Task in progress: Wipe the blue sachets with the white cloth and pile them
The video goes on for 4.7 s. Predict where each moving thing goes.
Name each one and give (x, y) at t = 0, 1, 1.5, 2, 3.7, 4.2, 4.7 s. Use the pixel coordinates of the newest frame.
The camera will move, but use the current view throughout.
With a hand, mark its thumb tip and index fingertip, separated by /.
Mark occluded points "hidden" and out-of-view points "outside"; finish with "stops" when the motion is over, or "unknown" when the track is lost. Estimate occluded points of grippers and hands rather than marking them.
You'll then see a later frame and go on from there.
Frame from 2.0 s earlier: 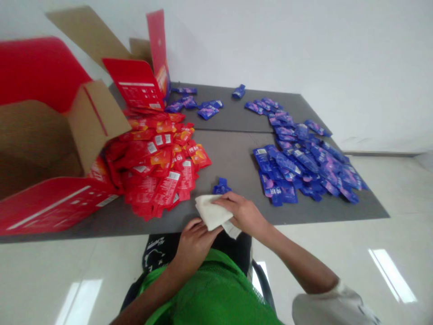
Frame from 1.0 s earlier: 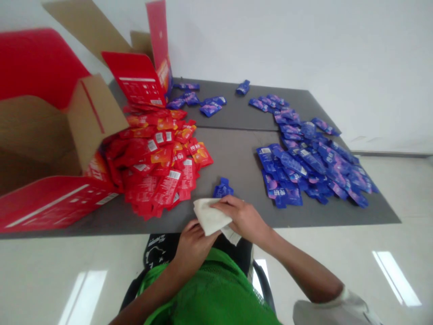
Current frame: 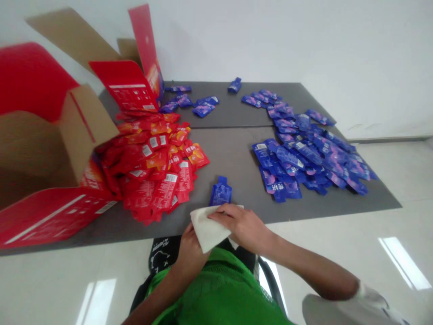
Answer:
white cloth: (210, 228) (255, 227) (272, 257) (271, 241) hidden hidden (257, 235)
blue sachet: (221, 194) (222, 196) (301, 149) hidden hidden hidden hidden
blue sachet: (204, 109) (204, 109) (204, 109) (204, 109) (199, 114) (200, 117) (254, 113)
left hand: (216, 231)/(218, 236) (217, 204)/(216, 187) (293, 156)/(300, 150) (306, 155)/(313, 153) (217, 111)/(212, 106) (225, 117)/(220, 111) (246, 94)/(242, 100)
right hand: (226, 220)/(210, 214) (256, 224)/(246, 216) (287, 255)/(254, 246) (289, 259)/(249, 242) unknown

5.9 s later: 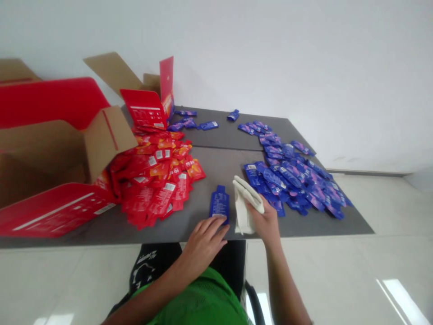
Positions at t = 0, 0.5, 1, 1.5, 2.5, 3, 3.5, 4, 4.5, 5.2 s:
white cloth: (246, 202) (215, 191) (217, 197) (215, 198) (211, 219) (211, 214) (218, 190) (219, 185) (245, 226) (255, 255)
blue sachet: (219, 206) (215, 206) (212, 206) (212, 205) (216, 191) (216, 188) (216, 201) (220, 198) (227, 201) (250, 185)
left hand: (226, 239)/(230, 227) (224, 239)/(227, 231) (224, 237)/(226, 231) (223, 238)/(226, 232) (223, 239)/(223, 234) (223, 238)/(224, 232) (224, 237)/(224, 233) (225, 238)/(225, 233) (219, 211)/(214, 194) (236, 184)/(234, 178)
right hand: (247, 201)/(244, 193) (224, 192)/(214, 185) (229, 198)/(216, 189) (226, 199)/(213, 190) (222, 220)/(209, 211) (225, 213)/(210, 203) (231, 192)/(217, 182) (230, 190)/(218, 180) (245, 223)/(240, 213) (257, 248)/(244, 245)

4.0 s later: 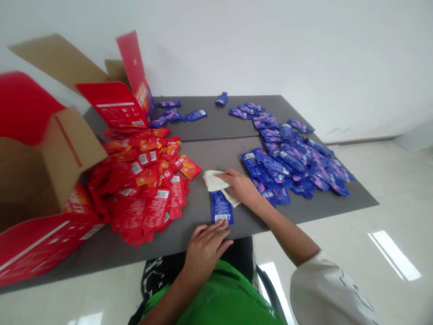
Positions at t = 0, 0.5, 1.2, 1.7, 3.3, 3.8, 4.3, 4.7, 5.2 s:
white cloth: (217, 182) (252, 225) (267, 256) (268, 253) hidden hidden (258, 237) (275, 254) (268, 241)
blue sachet: (221, 205) (223, 204) (235, 181) (287, 162) hidden hidden hidden hidden hidden
blue sachet: (237, 114) (237, 114) (237, 114) (237, 114) (241, 117) (241, 119) (249, 129) (223, 198) (219, 198)
left hand: (232, 240)/(231, 234) (221, 211)/(214, 193) (236, 180)/(233, 173) (293, 164)/(294, 165) (245, 120)/(242, 113) (245, 121)/(242, 116) (248, 120)/(245, 129) (224, 184)/(219, 192) (223, 215)/(222, 200)
right hand: (230, 186)/(216, 177) (252, 222)/(245, 212) (269, 249)/(254, 246) (273, 253)/(253, 249) unknown

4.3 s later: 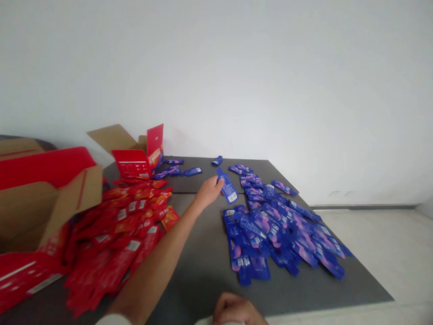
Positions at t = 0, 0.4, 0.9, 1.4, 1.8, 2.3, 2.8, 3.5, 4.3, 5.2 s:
white cloth: (215, 322) outside outside (186, 276) (192, 244) (182, 261) (172, 279) (187, 242) (172, 278) (175, 267)
blue sachet: (227, 187) (192, 259) (187, 259) (191, 246) (183, 266) (192, 243) (193, 245) (182, 267) (192, 246) (192, 241)
left hand: (224, 180)/(223, 187) (195, 241)/(188, 249) (186, 282)/(189, 260) outside/(185, 298) outside/(187, 292) outside/(187, 296) outside/(186, 296) outside/(188, 293) outside/(185, 296) (182, 324)/(185, 298)
right hand: outside outside outside (196, 279)/(184, 264) (202, 256)/(189, 241) (196, 261)/(182, 248) (191, 269)/(177, 257) (199, 248)/(187, 236) (191, 269)/(176, 256) (192, 263)/(177, 249)

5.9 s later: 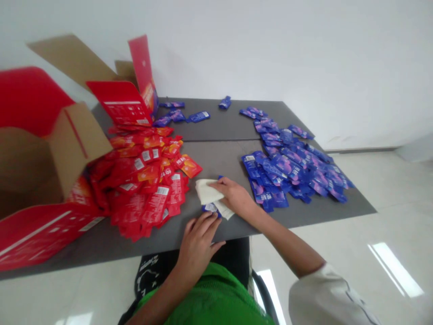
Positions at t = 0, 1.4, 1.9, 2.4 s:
white cloth: (210, 194) (234, 190) (256, 228) (265, 253)
blue sachet: (212, 207) (217, 198) (218, 196) (277, 159)
left hand: (220, 237)/(221, 221) (219, 214)/(217, 201) (220, 199)/(215, 186) (279, 161)/(281, 156)
right hand: (221, 194)/(209, 185) (243, 193)/(232, 179) (256, 224)/(247, 223) (275, 250)/(250, 243)

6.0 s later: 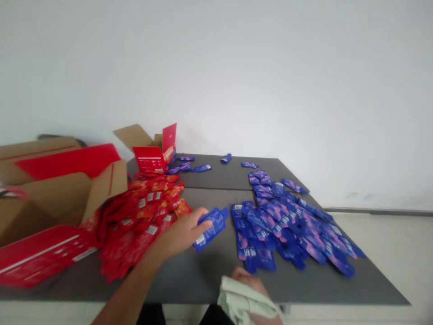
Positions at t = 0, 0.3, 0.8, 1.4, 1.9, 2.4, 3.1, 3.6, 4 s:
white cloth: (244, 302) (243, 303) (235, 283) (172, 281) (171, 279) (172, 276) (194, 233) (193, 232) (182, 256)
blue sachet: (210, 227) (189, 258) (184, 260) (187, 245) (188, 243) (188, 243) (181, 258) (181, 258) (178, 268)
left hand: (211, 221)/(211, 220) (189, 251)/(193, 240) (183, 273)/(189, 250) (178, 304)/(186, 301) (177, 303)/(185, 303) (179, 304)/(185, 302) stops
right hand: (230, 299)/(230, 302) (238, 302)/(230, 299) (230, 282)/(228, 273) (184, 277)/(172, 266) (186, 272)/(173, 261) (186, 273)/(173, 261) (206, 239)/(195, 226) (205, 236)/(194, 225) (195, 257)/(183, 244)

